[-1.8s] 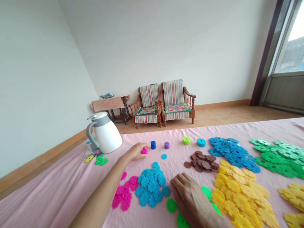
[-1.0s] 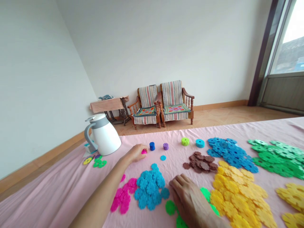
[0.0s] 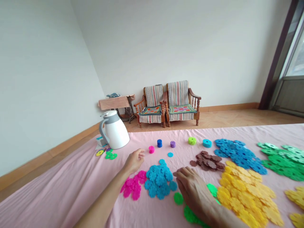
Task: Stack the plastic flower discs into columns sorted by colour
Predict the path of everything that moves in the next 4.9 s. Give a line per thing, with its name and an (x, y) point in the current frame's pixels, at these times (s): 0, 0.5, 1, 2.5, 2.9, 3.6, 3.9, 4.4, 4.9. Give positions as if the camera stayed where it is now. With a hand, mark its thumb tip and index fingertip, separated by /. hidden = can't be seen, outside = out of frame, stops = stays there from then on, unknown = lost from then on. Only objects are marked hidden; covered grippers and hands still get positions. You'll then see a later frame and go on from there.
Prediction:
pink flower disc: hidden hidden hidden hidden hidden hidden (137, 174) (137, 174) (143, 157)
left hand: (141, 158)/(146, 152) (143, 159)/(149, 154) (144, 159)/(150, 154) (144, 154)/(148, 150) (144, 154)/(148, 149) (141, 178)/(146, 174) (138, 177)/(143, 175) (138, 178)/(139, 173) (142, 161)/(144, 157)
right hand: (179, 178)/(175, 185) (156, 157)/(158, 154) (154, 155)/(156, 152) (181, 177)/(176, 181) (180, 177)/(177, 184) (180, 182)/(175, 187) stops

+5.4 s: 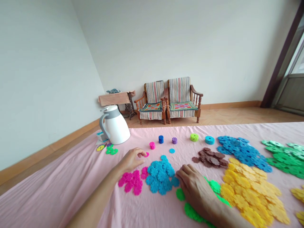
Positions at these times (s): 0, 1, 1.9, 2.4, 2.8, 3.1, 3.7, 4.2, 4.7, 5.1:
pink flower disc: hidden (145, 175) (145, 175) (143, 174) (144, 153) (146, 153) (146, 154) (146, 154) hidden hidden
pink flower disc: hidden hidden hidden hidden (132, 166) (132, 166) (132, 166) (135, 160) (146, 152) (146, 154)
left hand: (143, 163)/(147, 158) (143, 157)/(146, 154) (143, 177)/(147, 172) (141, 178)/(144, 173) (143, 157)/(146, 154) (145, 156)/(148, 154) (134, 162)/(136, 160) (133, 164)/(136, 162) (145, 155)/(148, 153) (146, 155)/(148, 153)

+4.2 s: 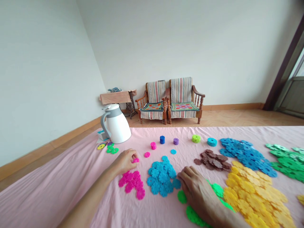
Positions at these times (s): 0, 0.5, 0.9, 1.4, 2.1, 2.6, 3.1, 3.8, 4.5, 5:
pink flower disc: (135, 160) (147, 152) (147, 154) (147, 154) (147, 154) hidden hidden hidden hidden hidden
pink flower disc: hidden (132, 166) (132, 166) (132, 164) (142, 155) (147, 152) (147, 153) (147, 153) (147, 153) hidden
pink flower disc: hidden hidden hidden hidden hidden hidden (136, 174) (137, 173) (144, 153) (147, 152)
left hand: (134, 164)/(137, 162) (146, 155)/(149, 153) (147, 156)/(149, 153) (130, 169)/(132, 165) (140, 159)/(142, 155) (146, 155)/(148, 153) (142, 159)/(145, 156) (134, 177)/(139, 174) (143, 157)/(146, 154) (146, 155)/(149, 153)

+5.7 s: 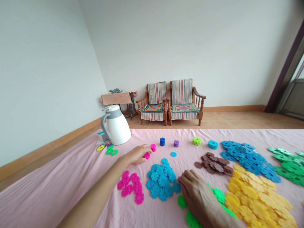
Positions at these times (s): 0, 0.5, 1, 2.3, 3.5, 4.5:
pink flower disc: (126, 174) (126, 174) (126, 174) (129, 169) (147, 155) (147, 155)
pink flower disc: hidden hidden hidden hidden (134, 177) (144, 155)
left hand: (144, 159)/(153, 156) (145, 158)/(150, 159) (144, 159)/(152, 155) (126, 174)/(128, 169) (141, 160)/(144, 156) (141, 160)/(144, 155)

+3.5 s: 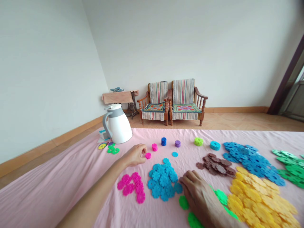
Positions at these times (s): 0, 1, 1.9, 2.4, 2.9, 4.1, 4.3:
pink flower disc: (135, 175) (146, 154) (148, 154) stops
pink flower disc: hidden hidden hidden hidden (138, 179) (140, 170) (139, 171)
left hand: (142, 159)/(146, 155) (143, 159)/(145, 155) (147, 157)/(148, 154) (147, 157)/(148, 154) (137, 168)/(142, 164) (138, 175)/(140, 168) (137, 175)/(139, 170)

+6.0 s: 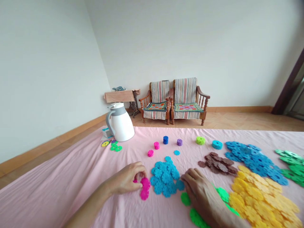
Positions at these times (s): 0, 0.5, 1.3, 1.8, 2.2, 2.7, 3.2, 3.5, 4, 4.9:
pink flower disc: (144, 182) (146, 184) (150, 152) (151, 152) hidden hidden hidden hidden hidden hidden
pink flower disc: hidden hidden (150, 163) (151, 163) (149, 150) (150, 152) (150, 152) (150, 152) (150, 152) hidden
pink flower disc: hidden hidden (129, 176) (129, 176) (129, 176) (129, 176) (129, 176) (133, 171) (136, 167) (150, 151)
left hand: (137, 186)/(146, 183) (141, 190)/(150, 185) (146, 158)/(149, 157) (151, 167)/(152, 163) (149, 153)/(150, 151) (148, 153)/(148, 151) (123, 183)/(129, 176) (131, 176)/(136, 173) (133, 172)/(136, 167) (149, 154)/(151, 151)

